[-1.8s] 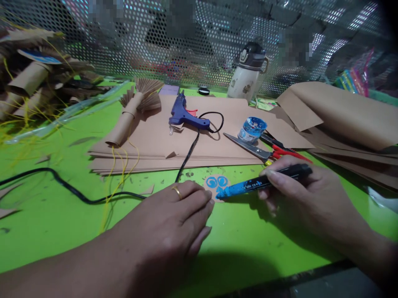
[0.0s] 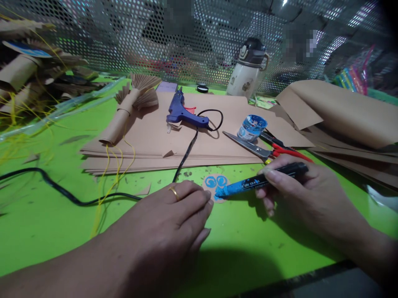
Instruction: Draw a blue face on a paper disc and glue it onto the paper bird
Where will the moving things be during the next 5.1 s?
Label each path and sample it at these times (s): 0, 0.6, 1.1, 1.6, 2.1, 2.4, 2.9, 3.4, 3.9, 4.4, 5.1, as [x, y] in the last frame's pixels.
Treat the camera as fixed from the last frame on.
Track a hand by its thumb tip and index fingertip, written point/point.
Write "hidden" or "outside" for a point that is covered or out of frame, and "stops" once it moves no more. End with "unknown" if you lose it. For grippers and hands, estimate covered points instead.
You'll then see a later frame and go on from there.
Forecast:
blue and black marker: [261, 180] [263, 180] [262, 182] [261, 182] [260, 181] [260, 181] [260, 180] [265, 178] [269, 178] [262, 180] [263, 180]
right hand: [261, 172]/[266, 181] [266, 174]/[269, 181] [263, 176]/[270, 184] [260, 171]/[269, 183] [261, 172]/[266, 182] [260, 170]/[267, 182] [257, 167]/[267, 183] [260, 172]/[270, 179] [263, 172]/[276, 179] [261, 174]/[268, 182] [261, 173]/[270, 182]

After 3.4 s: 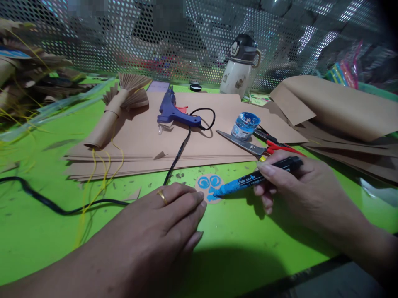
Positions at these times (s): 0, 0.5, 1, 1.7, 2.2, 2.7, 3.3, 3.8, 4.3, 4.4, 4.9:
blue and black marker: [257, 177] [261, 176] [254, 179] [255, 180] [259, 178] [266, 175] [254, 182] [258, 181] [254, 183] [254, 182] [267, 172]
right hand: [252, 172]/[263, 178] [255, 171]/[269, 177] [253, 173]/[261, 181] [252, 172]/[262, 181] [256, 172]/[263, 179] [265, 162]/[271, 176] [256, 173]/[260, 181] [258, 172]/[263, 179] [254, 173]/[261, 182] [255, 172]/[260, 180] [266, 156]/[272, 165]

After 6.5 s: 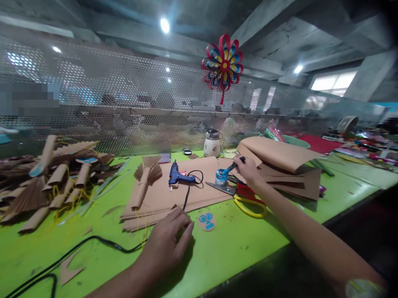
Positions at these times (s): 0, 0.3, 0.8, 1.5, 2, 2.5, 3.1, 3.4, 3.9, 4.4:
paper disc with blue face: [207, 222] [207, 222] [207, 222] [207, 223] [208, 223] [205, 220] [204, 216] [204, 214] [203, 208] [204, 207]
left hand: [190, 223]/[189, 236] [190, 222]/[195, 222] [192, 225]/[197, 224] [193, 229]/[199, 222] [195, 224]/[203, 209] [199, 214]/[204, 203] [202, 204]/[200, 201] [201, 204]/[199, 199] [199, 202]/[194, 192] [203, 210]/[194, 186]
right hand: [231, 157]/[232, 154] [228, 167]/[230, 169] [220, 221]/[219, 214] [214, 232]/[213, 219] [212, 230]/[216, 222] [214, 220]/[210, 221] [207, 220]/[210, 218] [209, 220]/[207, 215] [213, 204]/[213, 202] [209, 207]/[213, 210]

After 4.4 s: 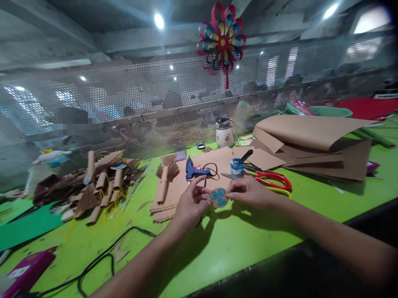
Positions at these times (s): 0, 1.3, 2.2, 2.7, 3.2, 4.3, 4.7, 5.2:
paper disc with blue face: [219, 198] [222, 210] [201, 188] [204, 195] [204, 198] [233, 219] stops
brown paper bird with pleated wings: [165, 176] hidden [190, 165] [191, 169] [194, 173] [183, 170] [179, 169] [161, 170]
right hand: [224, 198]/[228, 200] [224, 207]/[234, 207] [209, 182]/[215, 188] [209, 189]/[216, 195] [208, 193]/[216, 199] [236, 191]/[245, 190] [245, 161]/[255, 165] [205, 175]/[209, 176]

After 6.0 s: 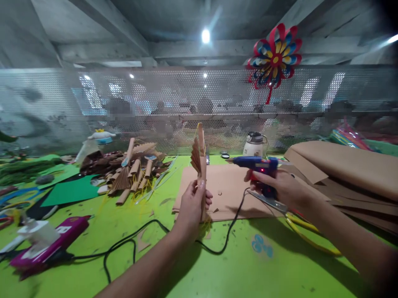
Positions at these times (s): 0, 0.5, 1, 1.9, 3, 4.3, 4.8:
brown paper bird with pleated wings: [201, 170] [218, 176] [221, 180] [220, 183] [222, 183] [215, 179] [217, 179]
blue hot glue gun: [258, 165] [256, 185] [256, 188] [257, 192] [259, 190] [283, 178] [286, 177]
left hand: [209, 179]/[207, 187] [226, 191]/[219, 199] [229, 195]/[221, 202] [227, 194]/[220, 204] [230, 196]/[221, 205] [221, 189]/[218, 199] [221, 190]/[222, 194]
right hand: [248, 173]/[245, 180] [250, 202]/[252, 212] [253, 208]/[254, 218] [258, 213]/[252, 212] [252, 207]/[248, 207] [265, 193]/[266, 212] [269, 192]/[265, 207]

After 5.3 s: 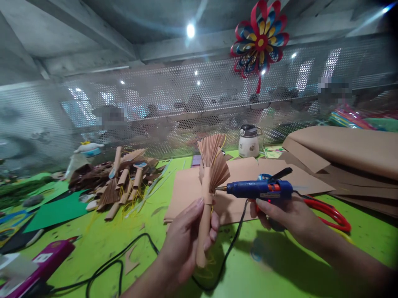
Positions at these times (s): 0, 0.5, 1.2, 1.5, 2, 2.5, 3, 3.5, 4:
brown paper bird with pleated wings: [208, 187] [208, 189] [211, 192] stops
blue hot glue gun: [261, 190] [260, 191] [258, 194] [258, 194] [259, 196] [260, 198] stops
left hand: [202, 203]/[214, 209] [204, 203]/[213, 209] [205, 205]/[216, 210] [205, 206]/[217, 211] [206, 207]/[220, 212] stops
right hand: [256, 202]/[255, 218] [254, 202]/[254, 219] [251, 207]/[257, 221] [251, 207]/[258, 222] [249, 211]/[259, 225] [250, 214]/[256, 224] [249, 213]/[259, 226] [249, 213]/[260, 225] [253, 215]/[251, 221]

